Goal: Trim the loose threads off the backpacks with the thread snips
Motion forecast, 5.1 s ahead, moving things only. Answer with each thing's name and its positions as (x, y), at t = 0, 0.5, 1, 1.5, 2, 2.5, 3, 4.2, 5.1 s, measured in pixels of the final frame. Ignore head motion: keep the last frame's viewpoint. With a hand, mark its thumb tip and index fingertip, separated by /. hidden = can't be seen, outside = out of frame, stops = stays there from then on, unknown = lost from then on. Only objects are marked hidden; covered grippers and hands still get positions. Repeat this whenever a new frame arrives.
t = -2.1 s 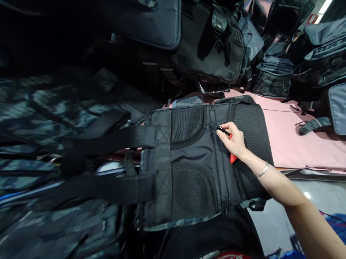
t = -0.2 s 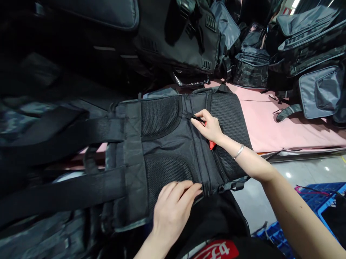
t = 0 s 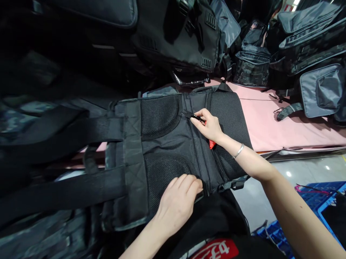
red-handled thread snips: (205, 127) (205, 128) (205, 130) (205, 132) (205, 135) (190, 138) (160, 158) (158, 169) (158, 164)
camouflage backpack with black padded back: (178, 149) (178, 149) (178, 149) (184, 159) (188, 156) (184, 156) (184, 156) (184, 156) (196, 154)
left hand: (195, 186)/(198, 191) (164, 215)/(165, 227) (113, 207)/(83, 188) (113, 174)/(118, 169) (118, 171)/(119, 174) (90, 172)/(97, 179) (112, 175)/(120, 174) (94, 180)/(100, 180) (118, 235)/(115, 218)
right hand: (191, 120)/(194, 118) (191, 120)/(194, 119) (191, 122)/(194, 120) (191, 124)/(195, 122) (191, 128)/(196, 124) (172, 134)/(177, 130) (133, 159)/(138, 152) (133, 173)/(139, 168) (130, 168)/(136, 165)

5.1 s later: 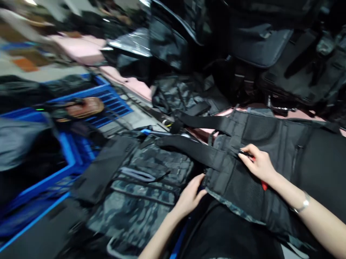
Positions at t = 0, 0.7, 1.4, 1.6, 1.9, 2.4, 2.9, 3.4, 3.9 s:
red-handled thread snips: (255, 163) outside (327, 141) (326, 140) (328, 143) (266, 154) (251, 148) (267, 146) (325, 159)
camouflage backpack with black padded back: (273, 173) (289, 170) (268, 137) (268, 137) (268, 138) (269, 138) (272, 137) (272, 139) (261, 137)
left hand: (203, 189)/(205, 176) (224, 143)/(222, 138) (205, 127)/(206, 121) (222, 127)/(223, 128) (221, 124)/(218, 131) unknown
right hand: (240, 155)/(240, 154) outside (314, 128)/(317, 122) (313, 129)/(315, 123) (314, 132)/(317, 124) (249, 149)/(248, 143) (237, 143)/(236, 140) (250, 133)/(248, 130) (320, 135)/(318, 129)

